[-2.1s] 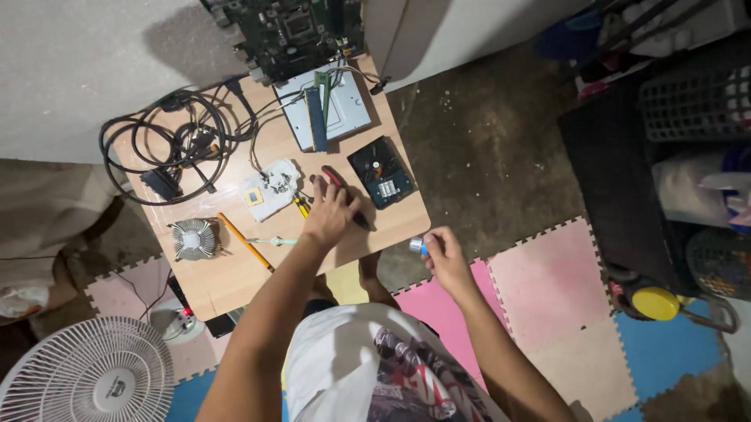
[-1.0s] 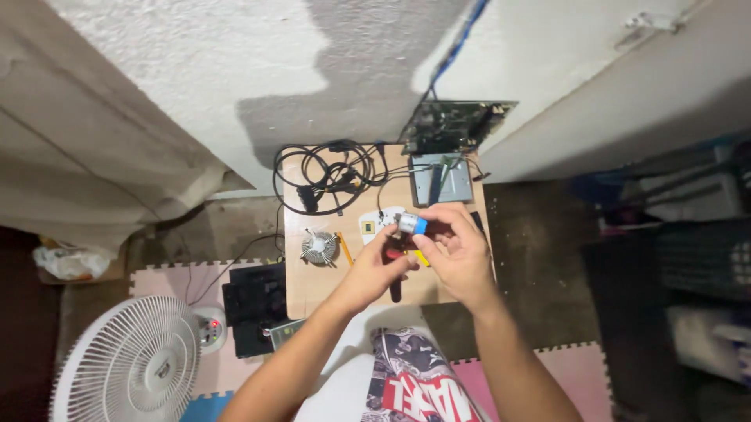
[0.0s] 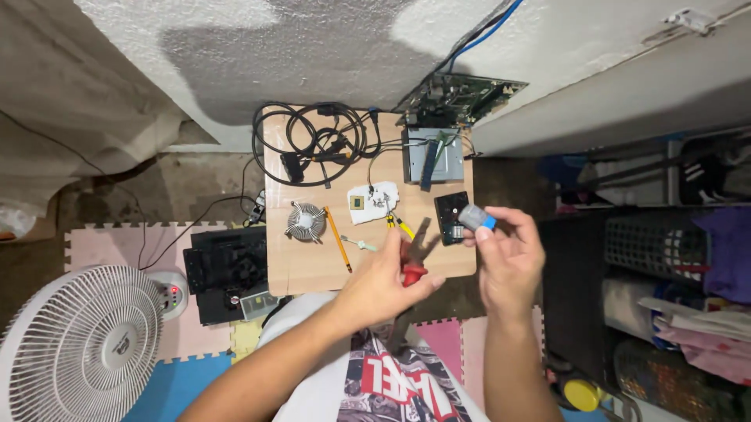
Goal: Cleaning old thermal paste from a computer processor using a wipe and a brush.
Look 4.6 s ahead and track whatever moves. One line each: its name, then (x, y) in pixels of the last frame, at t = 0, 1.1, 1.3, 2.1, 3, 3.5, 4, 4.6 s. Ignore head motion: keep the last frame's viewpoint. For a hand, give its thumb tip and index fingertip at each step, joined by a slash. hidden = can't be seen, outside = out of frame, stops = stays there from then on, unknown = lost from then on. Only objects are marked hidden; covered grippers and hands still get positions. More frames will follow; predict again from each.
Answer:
red-handled pliers: (413, 258) (402, 249) (400, 249) (425, 307) (409, 288) (405, 229) (445, 236) (416, 266)
small grey container: (473, 217) (436, 215) (453, 218) (446, 277) (439, 278) (502, 247) (545, 268) (545, 259)
blue cap: (489, 223) (450, 215) (466, 224) (459, 285) (449, 288) (513, 255) (556, 273) (553, 258)
left hand: (438, 281)/(409, 245) (411, 266)/(413, 267) (415, 271)/(414, 263) (452, 325)/(435, 283) (430, 305)/(434, 292) (414, 240)/(406, 230) (439, 251)/(451, 230) (559, 253)/(540, 255)
right hand: (480, 230)/(491, 211) (443, 223)/(450, 207) (456, 234)/(476, 213) (453, 291)/(468, 273) (441, 302)/(457, 280) (512, 258)/(513, 245) (553, 281)/(557, 267) (571, 239)/(561, 253)

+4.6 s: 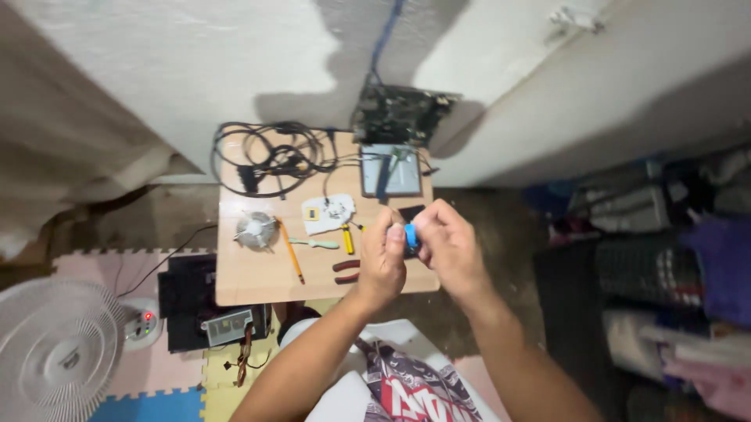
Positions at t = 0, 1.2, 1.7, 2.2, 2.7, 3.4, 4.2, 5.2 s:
small grey container: (401, 237) (228, 186) (236, 188) (253, 198) (246, 209) (280, 206) hidden (311, 243)
blue cap: (412, 237) (235, 185) (243, 183) (282, 195) (273, 204) (304, 197) hidden hidden
left hand: (399, 226)/(401, 235) (200, 170)/(240, 196) (211, 162)/(246, 206) (251, 218)/(223, 175) (249, 222)/(223, 186) (281, 188)/(283, 200) (315, 179)/(322, 201) (306, 240)/(311, 236)
right hand: (422, 218)/(419, 232) (225, 163)/(254, 187) (228, 164)/(262, 188) (276, 168)/(295, 206) (264, 181)/(291, 213) (307, 180)/(307, 208) (329, 185)/(334, 203) (315, 232)/(320, 243)

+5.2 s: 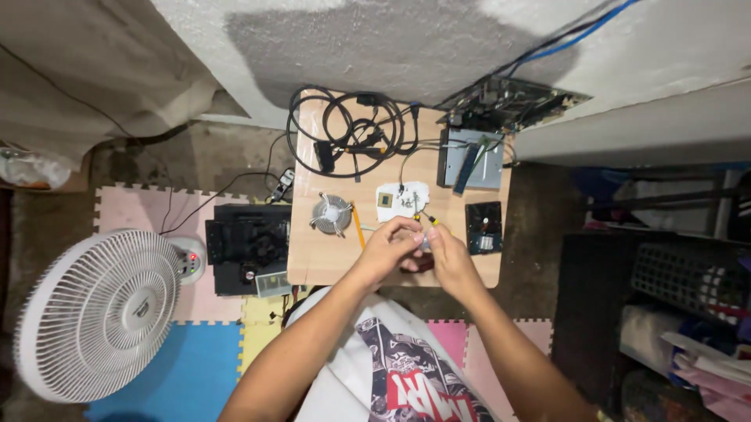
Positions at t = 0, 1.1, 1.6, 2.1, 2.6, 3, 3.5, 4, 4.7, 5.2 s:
small grey container: (424, 241) (506, 281) (494, 270) (545, 277) (679, 302) outside outside outside outside outside
small translucent cap: (417, 238) hidden (440, 246) hidden hidden hidden hidden hidden hidden hidden
left hand: (419, 237)/(420, 231) (429, 254)/(424, 243) (422, 254)/(417, 257) (445, 226)/(441, 244) (615, 255)/(597, 265) (710, 272)/(691, 282) outside outside outside outside
right hand: (433, 231)/(431, 241) (519, 278)/(508, 284) (508, 268)/(497, 274) (563, 277)/(544, 280) (695, 310)/(680, 306) outside outside outside outside outside

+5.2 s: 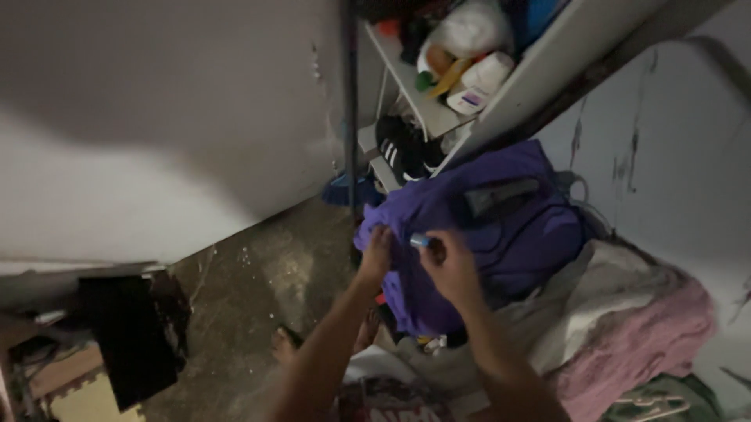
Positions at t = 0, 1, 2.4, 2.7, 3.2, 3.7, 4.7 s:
small grey container: (417, 240) hidden outside outside outside outside outside
blue cap: (426, 243) outside outside outside outside outside outside
purple cloth: (469, 237) outside hidden hidden hidden hidden hidden
left hand: (389, 231)/(394, 232) outside outside outside outside outside outside
right hand: (422, 248)/(430, 235) outside outside outside outside outside outside

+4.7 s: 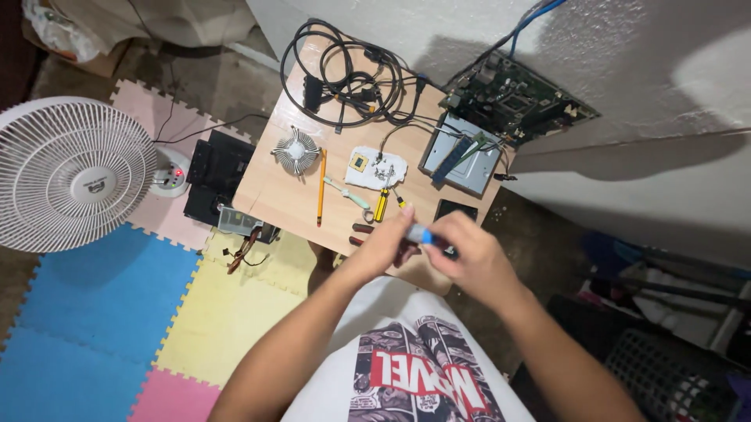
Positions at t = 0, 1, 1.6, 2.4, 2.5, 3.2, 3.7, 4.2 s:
small grey container: (417, 233) (406, 228) (413, 229) (390, 231) (381, 228) (335, 154) (339, 149) (333, 157)
blue cap: (428, 237) (451, 229) (462, 241) (474, 232) (470, 230) (413, 181) (410, 175) (405, 184)
left hand: (407, 207)/(413, 244) (407, 202)/(393, 236) (407, 207)/(411, 234) (374, 236)/(387, 217) (364, 239)/(373, 217) (340, 165)/(334, 148) (343, 158)/(339, 142) (340, 163)/(330, 151)
right hand: (427, 249)/(430, 230) (447, 243)/(456, 212) (451, 256)/(465, 226) (464, 262)/(473, 221) (462, 257)/(470, 219) (403, 179)/(411, 163) (402, 173)/(411, 158) (358, 192)/(364, 174)

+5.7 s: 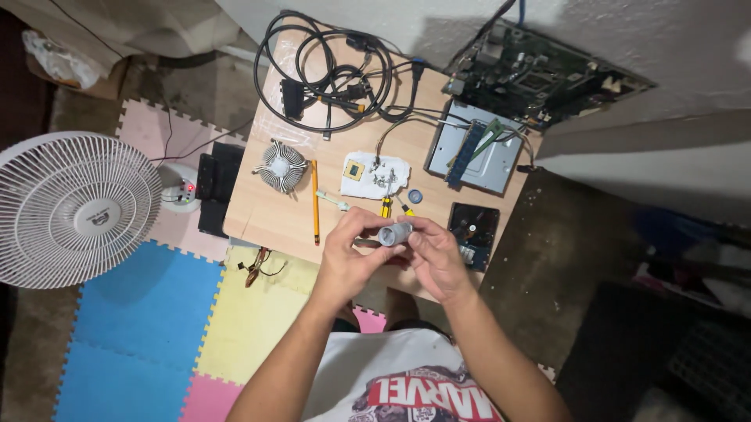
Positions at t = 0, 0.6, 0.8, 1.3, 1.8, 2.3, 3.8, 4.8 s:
small grey container: (392, 236) (419, 251) (419, 255) (412, 268) (404, 278) (410, 281) (401, 280) (400, 273)
small translucent cap: (406, 230) (426, 234) (424, 234) (421, 242) (416, 245) (421, 248) (433, 236) (422, 243)
left hand: (396, 248)/(390, 222) (427, 266)/(420, 239) (425, 270)/(419, 243) (413, 284)/(415, 255) (410, 300)/(406, 266) (400, 302)/(406, 275) (396, 296)/(399, 267) (393, 293)/(396, 266)
right hand: (415, 235)/(404, 219) (435, 258)/(436, 225) (438, 260)/(432, 232) (431, 267)/(422, 246) (428, 280)/(426, 248) (432, 287)/(429, 258) (449, 257)/(430, 245) (437, 266)/(428, 258)

